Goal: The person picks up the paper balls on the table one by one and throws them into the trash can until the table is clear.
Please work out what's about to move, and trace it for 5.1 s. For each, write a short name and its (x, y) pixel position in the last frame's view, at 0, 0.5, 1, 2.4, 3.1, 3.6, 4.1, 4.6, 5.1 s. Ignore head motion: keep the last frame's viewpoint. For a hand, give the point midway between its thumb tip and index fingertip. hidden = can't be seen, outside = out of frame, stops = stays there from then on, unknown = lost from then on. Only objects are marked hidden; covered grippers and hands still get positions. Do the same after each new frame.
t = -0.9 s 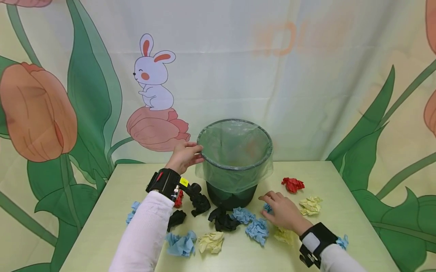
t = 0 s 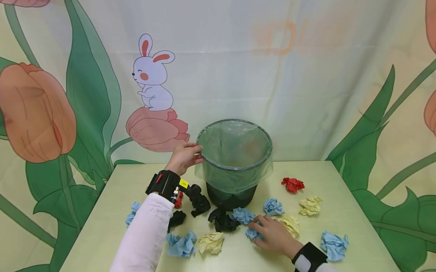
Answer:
crumpled blue paper ball: (253, 233) (253, 237) (251, 236) (243, 232) (231, 221) (227, 219) (226, 208) (224, 197) (224, 180)
right hand: (242, 222) (239, 227) (239, 226) (232, 222) (222, 212) (219, 211) (217, 200) (215, 190) (214, 176)

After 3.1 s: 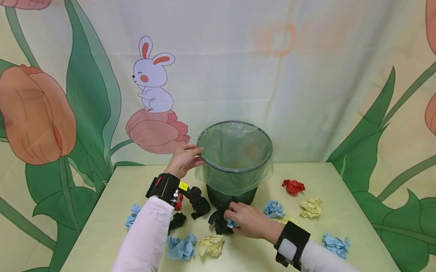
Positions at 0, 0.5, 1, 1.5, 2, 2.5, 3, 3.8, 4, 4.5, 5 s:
crumpled blue paper ball: (232, 224) (227, 222) (226, 210) (224, 199) (224, 181) (221, 171) (223, 156) (232, 140) (235, 140) (240, 139) (238, 143)
right hand: (223, 214) (219, 213) (217, 202) (215, 192) (214, 178) (212, 168) (214, 154) (222, 141) (225, 141) stops

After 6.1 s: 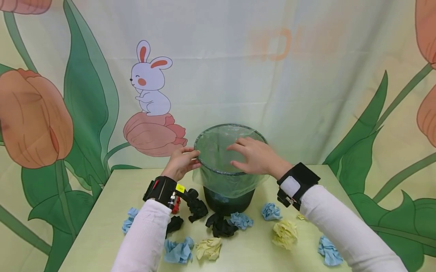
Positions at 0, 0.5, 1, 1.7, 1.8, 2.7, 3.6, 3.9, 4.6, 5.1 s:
crumpled blue paper ball: (240, 221) (240, 221) (240, 221) (240, 221) (240, 221) (238, 222) (240, 229) stops
right hand: (223, 155) (219, 168) (219, 186) (222, 203) (223, 205) (228, 212) (231, 219) (230, 220) (232, 219) (235, 220)

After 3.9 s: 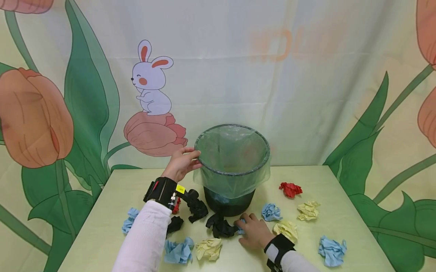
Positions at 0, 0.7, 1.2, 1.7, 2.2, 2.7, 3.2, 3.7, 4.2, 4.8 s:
crumpled blue paper ball: (240, 231) (241, 232) (242, 231) (244, 230) (242, 230) (236, 237) (231, 233) (229, 227) (227, 220) (227, 209)
right hand: (230, 220) (232, 220) (235, 221) (237, 220) (233, 219) (228, 225) (222, 222) (219, 218) (218, 212) (217, 200)

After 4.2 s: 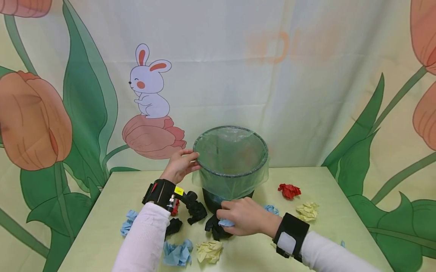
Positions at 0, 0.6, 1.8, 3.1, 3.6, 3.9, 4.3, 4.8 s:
crumpled blue paper ball: (226, 222) (225, 211) (220, 179) (229, 145) (233, 144) (234, 144) hidden hidden
right hand: (217, 213) (216, 202) (212, 176) (218, 147) (222, 145) (222, 145) (223, 147) (228, 147)

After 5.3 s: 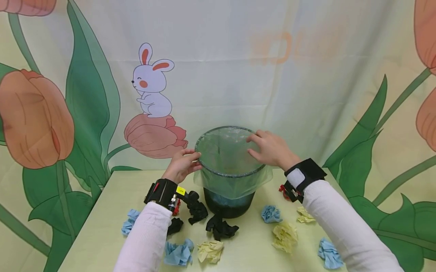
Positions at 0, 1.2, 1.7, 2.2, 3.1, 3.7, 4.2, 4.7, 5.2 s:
right hand: (240, 146) (261, 164) (258, 173) (257, 188) (259, 221) (259, 227) (260, 221) (263, 220) (263, 219)

